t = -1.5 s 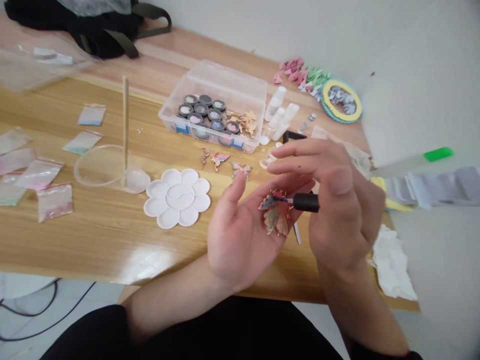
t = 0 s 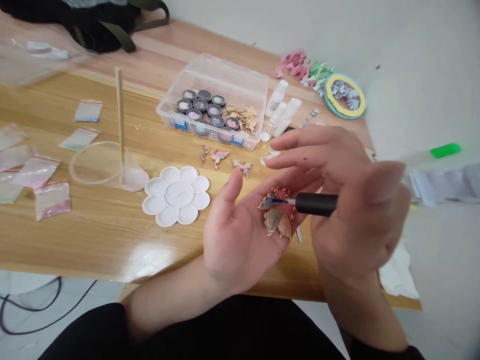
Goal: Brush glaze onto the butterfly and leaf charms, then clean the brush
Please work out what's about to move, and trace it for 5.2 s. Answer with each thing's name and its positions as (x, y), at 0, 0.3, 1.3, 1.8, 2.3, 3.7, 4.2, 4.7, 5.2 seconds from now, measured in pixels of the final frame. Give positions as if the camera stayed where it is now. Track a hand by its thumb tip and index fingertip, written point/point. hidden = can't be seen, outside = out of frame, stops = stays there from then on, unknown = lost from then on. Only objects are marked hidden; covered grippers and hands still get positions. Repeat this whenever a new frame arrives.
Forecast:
large pastel butterfly and leaf charm cluster: (278, 212) (277, 211) (269, 208) (268, 205) (273, 204) stops
black-handled glaze brush: (309, 203) (320, 206) (448, 168) (454, 180) (334, 189) (332, 188) (365, 189) (398, 202) (311, 221)
left hand: (241, 163)/(308, 172) (240, 162)/(306, 172) (242, 165)/(281, 159) (244, 167)/(278, 166) (249, 167)/(285, 170) (250, 168)/(296, 170) (251, 169)/(283, 172) (245, 165)/(286, 160) (247, 165)/(294, 160)
right hand: (319, 161)/(269, 174) (356, 168)/(283, 173) (424, 117)/(422, 155) outside/(419, 158) (348, 166)/(318, 179) (346, 166)/(316, 179) (380, 160)/(355, 184) (458, 149)/(360, 194) (362, 199)/(300, 229)

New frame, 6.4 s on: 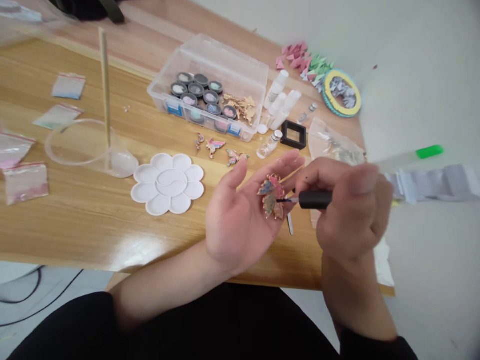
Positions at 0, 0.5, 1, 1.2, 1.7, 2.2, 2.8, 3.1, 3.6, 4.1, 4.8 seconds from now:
black-handled glaze brush: (310, 200) (303, 203) (295, 201) (300, 199) (311, 200) (315, 207) (310, 210) (304, 196) (304, 191) (304, 194) (303, 213)
left hand: (247, 156)/(304, 154) (250, 158)/(299, 155) (251, 160)/(300, 156) (251, 161)/(296, 156) (251, 157)/(303, 154) (246, 152)/(296, 153) (248, 156)/(294, 154) (248, 156)/(295, 155) (250, 156)/(300, 156) stops
right hand: (356, 170)/(299, 214) (342, 171)/(295, 214) (334, 173)/(294, 214) (336, 170)/(297, 212) (353, 173)/(299, 212) (350, 185)/(307, 223) (311, 185)/(303, 220) (308, 173)/(300, 210) (308, 166)/(299, 203) (295, 177)/(300, 209) (285, 194)/(304, 226)

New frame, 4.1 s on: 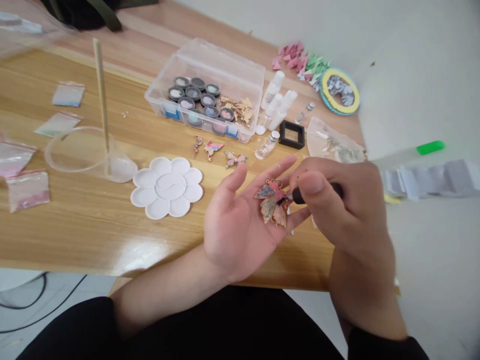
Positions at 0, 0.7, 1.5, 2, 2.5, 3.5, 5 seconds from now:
black-handled glaze brush: (299, 195) (299, 215) (303, 197) (320, 215) (336, 224) (328, 229) hidden
left hand: (247, 159)/(298, 158) (246, 160)/(296, 159) (246, 161)/(304, 164) (238, 158)/(297, 158) (245, 156)/(297, 155) (246, 157)/(300, 140) (242, 157)/(299, 143)
right hand: (288, 179)/(296, 211) (279, 196)/(301, 227) (294, 173)/(298, 211) (341, 227)/(301, 214) (366, 188)/(324, 227) (320, 252)/(299, 222) unknown

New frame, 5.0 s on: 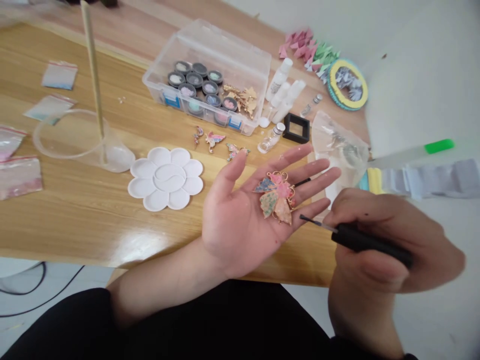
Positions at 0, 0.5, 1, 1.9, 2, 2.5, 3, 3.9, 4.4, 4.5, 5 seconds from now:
large pastel butterfly and leaf charm cluster: (275, 195) (279, 196) (278, 196) (282, 201) (282, 201) (283, 203) (284, 204) (281, 202) (281, 202) (282, 202) (284, 201)
black-handled glaze brush: hidden hidden hidden (315, 203) (333, 179) (341, 193) (319, 191) (313, 192) (326, 184) (327, 190) (328, 182)
left hand: (246, 147)/(309, 133) (246, 146)/(321, 134) (241, 152)/(309, 131) (255, 151)/(322, 150) (254, 149)/(322, 150) (258, 151)/(325, 152) (258, 154)/(329, 157) (262, 153)/(321, 156) (260, 152)/(320, 154) (260, 152)/(321, 154) (257, 149)/(321, 160)

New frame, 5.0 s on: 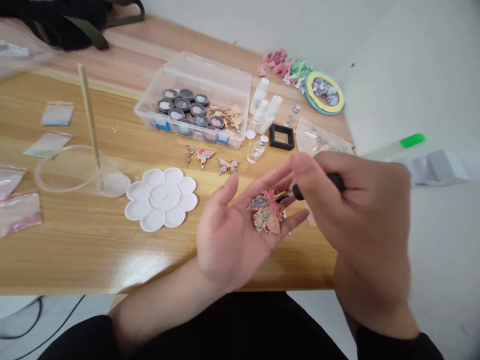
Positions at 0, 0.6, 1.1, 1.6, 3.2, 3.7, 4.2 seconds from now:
black-handled glaze brush: (300, 191) (297, 200) (298, 198) (289, 202) (291, 213) (298, 223) (311, 207)
left hand: (238, 166)/(292, 172) (240, 169)/(291, 172) (241, 170)/(288, 163) (242, 172)/(286, 166) (247, 172)/(303, 167) (236, 175)/(305, 161) (240, 173)/(307, 162)
right hand: (288, 161)/(306, 206) (288, 167)/(310, 213) (282, 169)/(304, 211) (283, 177)/(292, 208) (280, 183)/(293, 218) (289, 186)/(294, 226) (299, 178)/(313, 224)

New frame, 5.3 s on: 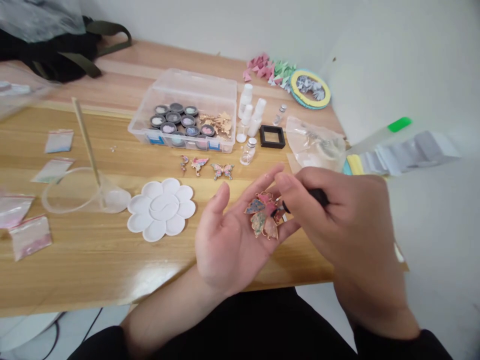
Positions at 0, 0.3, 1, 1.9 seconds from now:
black-handled glaze brush: (289, 205) (294, 207) (289, 197) (305, 197)
right hand: (275, 177)/(292, 211) (277, 175)/(299, 211) (279, 154)/(303, 204) (298, 162)/(305, 207)

